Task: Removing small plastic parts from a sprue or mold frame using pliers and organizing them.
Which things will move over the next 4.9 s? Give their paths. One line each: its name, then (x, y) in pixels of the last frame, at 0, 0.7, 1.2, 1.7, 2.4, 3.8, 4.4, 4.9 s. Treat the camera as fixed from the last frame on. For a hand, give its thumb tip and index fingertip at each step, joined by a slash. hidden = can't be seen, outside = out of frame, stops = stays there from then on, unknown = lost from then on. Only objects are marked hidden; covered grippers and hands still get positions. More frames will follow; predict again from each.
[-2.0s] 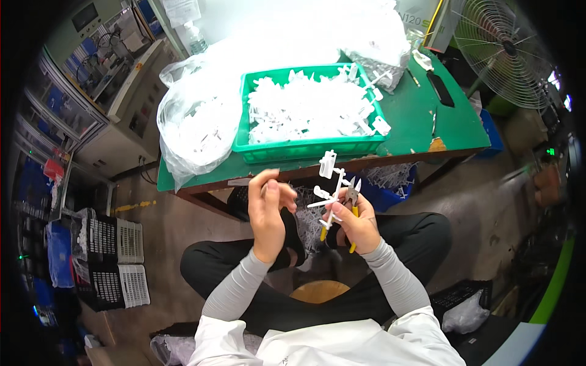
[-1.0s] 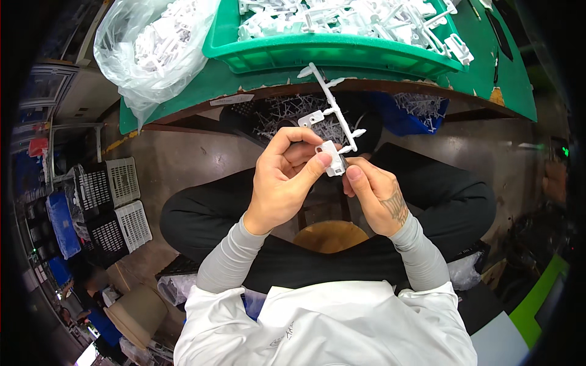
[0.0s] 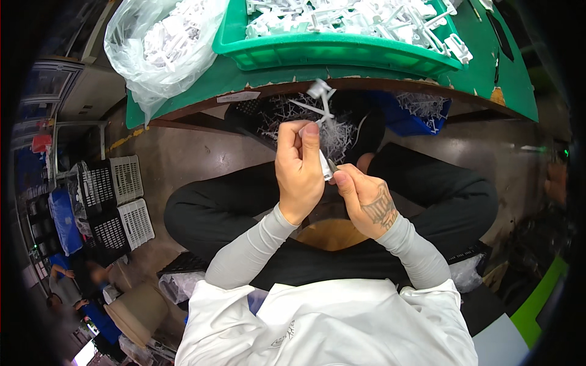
yellow-handled cutting pliers: (333, 168) (346, 154) (344, 154) (368, 160) (396, 169) (492, 122) (490, 113) (493, 125)
white plastic sprue: (325, 105) (348, 125) (351, 126) (350, 130) hidden hidden hidden hidden
white rectangular plastic part: (325, 167) (327, 184) (330, 183) hidden hidden hidden hidden hidden
left hand: (312, 125)/(314, 127) (330, 143)/(334, 148) (331, 143)/(335, 149) (136, 17)/(140, 18) (222, 145)/(221, 152) (378, 105)/(380, 100) (256, 125)/(255, 121) (275, 125)/(274, 121)
right hand: (338, 175)/(336, 177) (351, 159)/(350, 142) (349, 157)/(349, 151) (352, 153)/(362, 139) (387, 145)/(390, 143) (478, 114)/(485, 115) (475, 110)/(478, 113) (483, 125)/(484, 125)

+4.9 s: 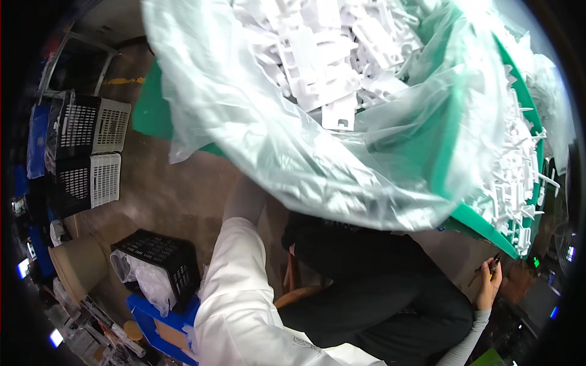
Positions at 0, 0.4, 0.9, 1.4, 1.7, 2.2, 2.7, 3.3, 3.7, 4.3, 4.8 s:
yellow-handled cutting pliers: (492, 266) (493, 266) (494, 266) (496, 266) (497, 266) (498, 268) (499, 269) (502, 265) (491, 262) (466, 254) (457, 247)
left hand: (293, 150)/(293, 145) (306, 164)/(306, 159) (318, 170)/(319, 166) (330, 170)/(331, 167) (331, 170)/(333, 166) (346, 169)/(350, 165) (357, 171)/(362, 166) (373, 178)/(379, 173) (371, 196)/(372, 190) (230, 222)/(233, 218) (171, 170)/(178, 143)
right hand: (485, 263)/(485, 261) (486, 270)/(490, 259) (489, 274)/(492, 264) (488, 273)/(492, 258) (497, 270)/(499, 260) (499, 267)/(500, 262) (497, 270)/(497, 264) (501, 267)/(500, 261) (489, 252)/(486, 251) (460, 262)/(465, 244) (453, 259)/(458, 241)

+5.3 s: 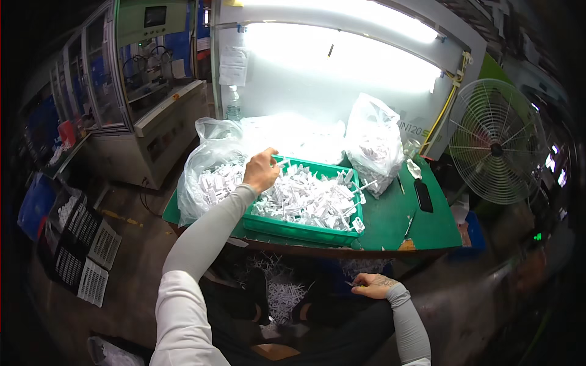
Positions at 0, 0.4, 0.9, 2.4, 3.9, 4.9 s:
yellow-handled cutting pliers: (356, 285) (357, 238) (312, 260) (294, 281) stops
white plastic sprue: (281, 165) (312, 222) (289, 258) (289, 249) (296, 262) (297, 264)
white rectangular plastic part: hidden (327, 228) hidden (286, 282) (282, 297) (283, 297)
left hand: (274, 164)/(273, 154) (291, 229)/(299, 224) (276, 255)/(279, 238) (285, 272)/(287, 267) (281, 271)/(284, 277) (282, 271)/(284, 277)
right hand: (352, 289)/(355, 282) (334, 246)/(342, 237) (303, 263)/(306, 249) (295, 287)/(291, 283) (296, 284)/(297, 273) (294, 281)/(296, 277)

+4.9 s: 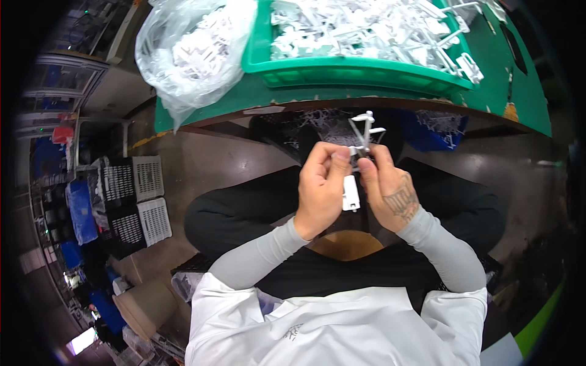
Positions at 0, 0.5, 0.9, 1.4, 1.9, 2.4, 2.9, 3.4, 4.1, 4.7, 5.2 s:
yellow-handled cutting pliers: (360, 157) (367, 158) (360, 169) (353, 179) (380, 148) (346, 168) (403, 131) (423, 153) (394, 165) (363, 161) (353, 167)
white plastic sprue: hidden hidden hidden hidden hidden hidden hidden (379, 128) (354, 97) (355, 105) (343, 108)
white rectangular plastic part: hidden hidden hidden hidden hidden hidden hidden (350, 194) (336, 155) (347, 162) (339, 166)
left hand: (344, 150)/(348, 157) (344, 149)/(350, 158) (187, 36)/(187, 37) outside outside outside outside (379, 145)/(383, 122) (331, 139)/(331, 125) (344, 152)/(341, 136) (325, 128)/(326, 129)
right hand: (364, 162)/(366, 152) (365, 163)/(367, 152) (375, 159)/(385, 144) (354, 185)/(366, 179) (370, 147)/(382, 141) (344, 179)/(352, 163) (390, 137)/(399, 124) (388, 168)/(386, 131) (404, 156)/(390, 133) (364, 170)/(359, 160) (354, 175)/(351, 163)

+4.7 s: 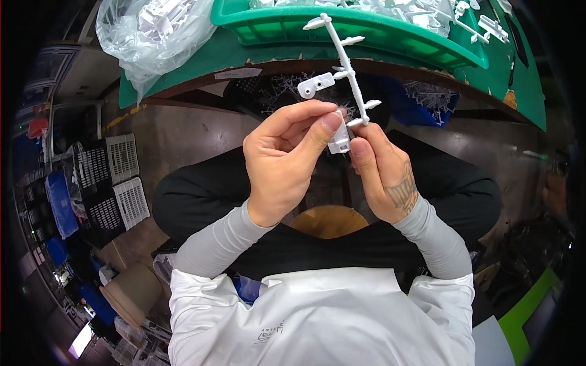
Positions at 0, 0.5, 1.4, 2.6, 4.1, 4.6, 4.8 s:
yellow-handled cutting pliers: (353, 133) (342, 139) (364, 124) (326, 141) (419, 129) (365, 148) (369, 148)
white plastic sprue: (348, 70) (333, 73) (373, 106) hidden hidden hidden hidden
white rectangular plastic part: (337, 134) (327, 138) (339, 177) hidden hidden hidden hidden
white plastic sprue: (469, 29) (469, 29) (469, 29) (469, 29) (374, 105) (337, 129) (341, 124)
white rectangular plastic part: (493, 28) (493, 28) (493, 28) (493, 28) (341, 169) (340, 184) (338, 173)
left hand: (334, 122)/(330, 104) (312, 94)/(311, 96) (348, 132)/(354, 133) unknown
right hand: (355, 143)/(348, 132) (344, 148)/(339, 135) (368, 131)/(365, 111) (331, 151)/(332, 141) (376, 132)/(388, 103) (338, 144)/(339, 137) (350, 137)/(347, 133)

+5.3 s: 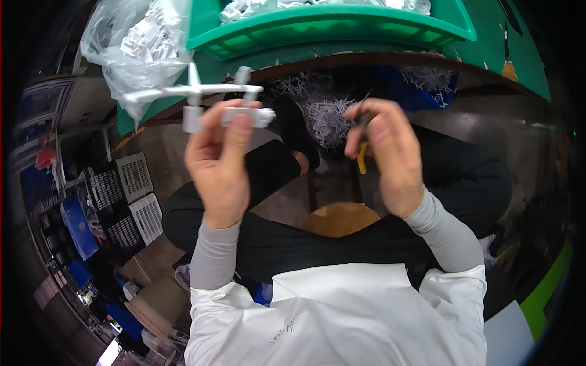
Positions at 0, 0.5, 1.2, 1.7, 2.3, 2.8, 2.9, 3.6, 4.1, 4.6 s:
yellow-handled cutting pliers: (363, 133) (339, 149) (337, 148) (331, 150) (341, 138) (342, 134) (343, 132) (324, 150) (313, 160) (348, 155)
white plastic sprue: (194, 91) (274, 146) (308, 91) (316, 97) (345, 111) (350, 111) (350, 109) hidden hidden hidden
white rectangular plastic part: (248, 117) (281, 133) (320, 154) (318, 168) (320, 188) (323, 187) (325, 188) hidden hidden hidden
left hand: (240, 119)/(237, 100) (287, 148)/(284, 122) (318, 150)/(326, 135) (294, 125)/(301, 127) (321, 145)/(332, 143) (324, 143)/(334, 142) (326, 143)/(337, 144) unknown
right hand: (379, 118)/(351, 115) (341, 158)/(336, 144) (338, 158)/(335, 149) (333, 159)/(336, 156) (344, 146)/(350, 121) (342, 141)/(348, 122) (345, 143)/(351, 124) (334, 149)/(338, 142) (322, 167)/(326, 155) (325, 162)/(337, 146)

